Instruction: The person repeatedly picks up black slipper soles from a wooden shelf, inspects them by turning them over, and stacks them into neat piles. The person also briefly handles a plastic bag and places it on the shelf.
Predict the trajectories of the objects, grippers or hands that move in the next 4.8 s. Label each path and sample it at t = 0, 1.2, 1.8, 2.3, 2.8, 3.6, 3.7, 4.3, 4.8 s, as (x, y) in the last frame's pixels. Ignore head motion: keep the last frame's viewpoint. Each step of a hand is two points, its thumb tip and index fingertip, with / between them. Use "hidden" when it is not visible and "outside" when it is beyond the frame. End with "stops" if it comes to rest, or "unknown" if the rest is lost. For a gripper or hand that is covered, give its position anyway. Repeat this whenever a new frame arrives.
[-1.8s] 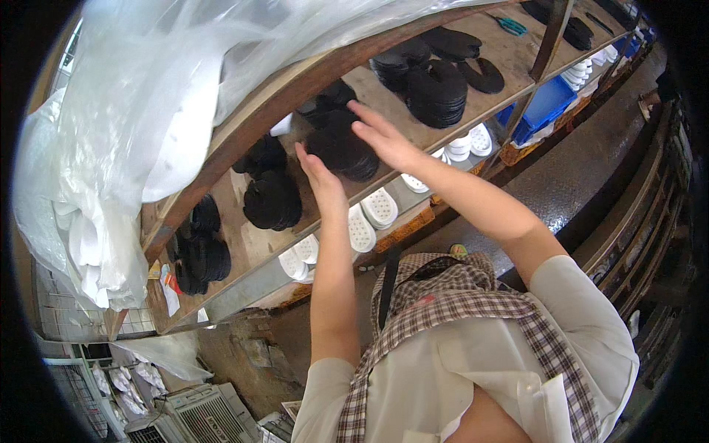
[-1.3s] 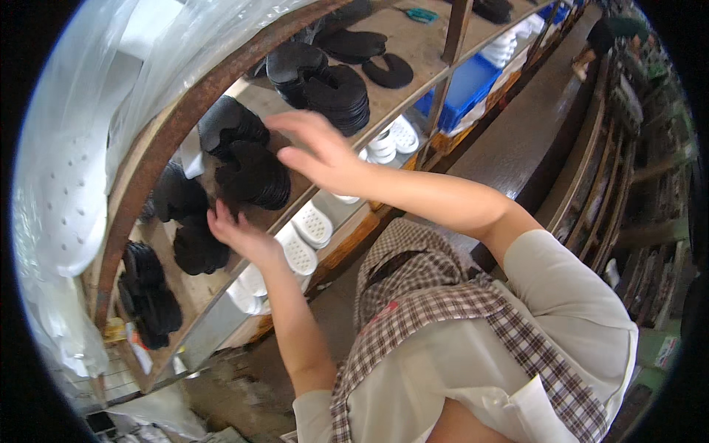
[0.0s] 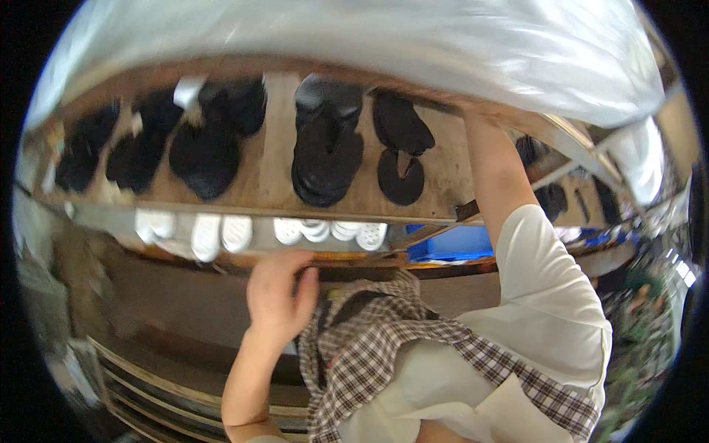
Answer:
clear plastic bag of black soles: hidden (423, 67) (414, 63) (416, 68) (395, 60) (427, 74) (433, 77) (437, 78) (459, 89)
left hand: (311, 271)/(309, 257) (417, 53)/(407, 49) (403, 47)/(398, 37) (413, 29)/(401, 32) (349, 9)/outside (404, 65)/(420, 47) (402, 71)/(425, 54) (400, 89)/(415, 73) (421, 28)/(406, 24)
right hand: (450, 74)/(451, 72) (429, 63)/(430, 55) (410, 53)/(413, 50) (420, 44)/(423, 42) (442, 70)/(441, 68) (424, 103)/(431, 86) (427, 102)/(433, 88) (423, 121)/(419, 109) (448, 123)/(448, 118)

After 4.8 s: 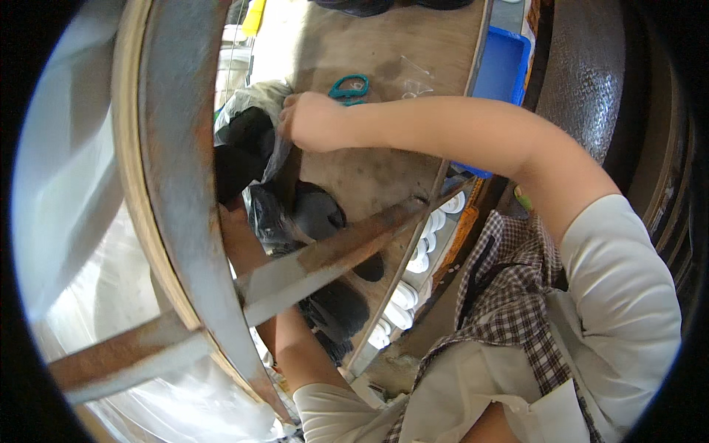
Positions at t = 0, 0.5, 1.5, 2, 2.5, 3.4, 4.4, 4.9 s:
stack of black textured soles: (235, 172) (345, 295) (406, 378) (395, 387) (373, 382) (400, 329) (424, 313) (428, 314)
left hand: (204, 183)/(209, 177) (319, 314)/(326, 291) (389, 379)/(391, 363) (390, 392)/(376, 373) (372, 403)/(351, 365) (401, 352)/(399, 303) (399, 339)/(394, 290) (404, 344)/(402, 286)
right hand: (301, 139)/(296, 135) (410, 333)/(384, 282) (399, 389)/(388, 383) (386, 389)/(369, 392) (413, 390)/(381, 387) (440, 358)/(415, 340) (428, 196)/(391, 171) (423, 183)/(380, 165)

